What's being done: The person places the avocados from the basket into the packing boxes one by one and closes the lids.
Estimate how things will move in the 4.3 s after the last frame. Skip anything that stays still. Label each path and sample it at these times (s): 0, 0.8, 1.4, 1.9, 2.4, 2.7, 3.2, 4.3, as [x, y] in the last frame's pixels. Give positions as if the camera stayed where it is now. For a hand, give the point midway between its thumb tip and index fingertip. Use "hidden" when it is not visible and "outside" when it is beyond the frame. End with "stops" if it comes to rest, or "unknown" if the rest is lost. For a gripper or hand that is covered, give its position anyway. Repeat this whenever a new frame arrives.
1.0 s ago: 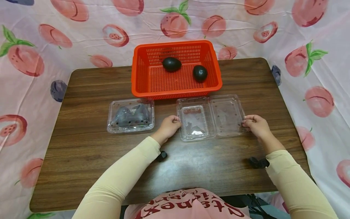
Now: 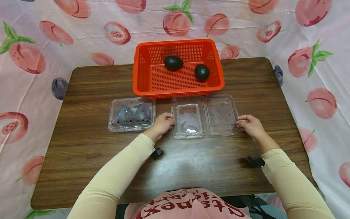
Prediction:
right hand: [231, 120] [229, 120] [228, 119] [231, 114] [234, 100] [234, 91] [227, 76] [209, 63]

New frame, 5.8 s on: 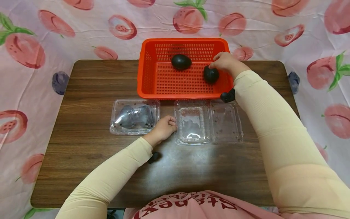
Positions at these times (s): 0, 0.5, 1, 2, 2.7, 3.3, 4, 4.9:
dark green avocado: [211, 74] [211, 74] [211, 75] [209, 75] [208, 76] [208, 76] [203, 70] [203, 62]
right hand: [205, 65] [204, 67] [203, 71] [201, 73] [201, 72] [199, 74] [195, 68] [195, 60]

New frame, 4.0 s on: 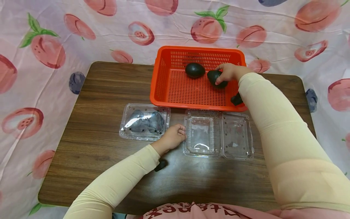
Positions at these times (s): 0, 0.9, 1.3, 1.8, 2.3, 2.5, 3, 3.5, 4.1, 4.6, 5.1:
dark green avocado: [217, 78] [219, 72] [220, 77] [220, 86] [217, 95] [215, 99] [213, 107] [212, 115] [209, 121] [207, 125] [205, 125]
right hand: [210, 76] [211, 69] [212, 75] [212, 84] [209, 93] [208, 98] [206, 107] [205, 115] [201, 122] [200, 124] [198, 124]

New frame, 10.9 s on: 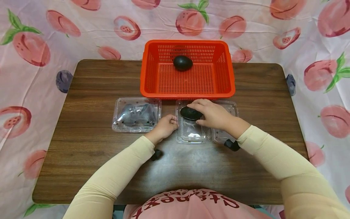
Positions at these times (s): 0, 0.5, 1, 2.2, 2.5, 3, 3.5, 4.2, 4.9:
right hand: [186, 114] [185, 111] [184, 99] [180, 66] [180, 60] [180, 51] [181, 49] [183, 51] [180, 56]

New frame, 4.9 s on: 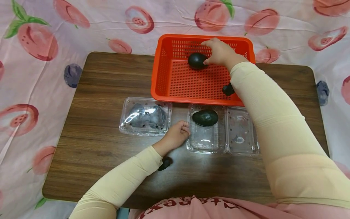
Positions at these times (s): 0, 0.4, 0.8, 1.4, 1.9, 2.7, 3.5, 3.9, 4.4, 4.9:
dark avocado: [198, 61] [198, 61] [198, 61] [198, 61] [197, 61] [196, 65] [201, 64] [208, 58] [214, 54] [218, 55]
right hand: [197, 53] [197, 56] [194, 59] [192, 61] [191, 62] [190, 65] [195, 64] [201, 58] [207, 53] [210, 55]

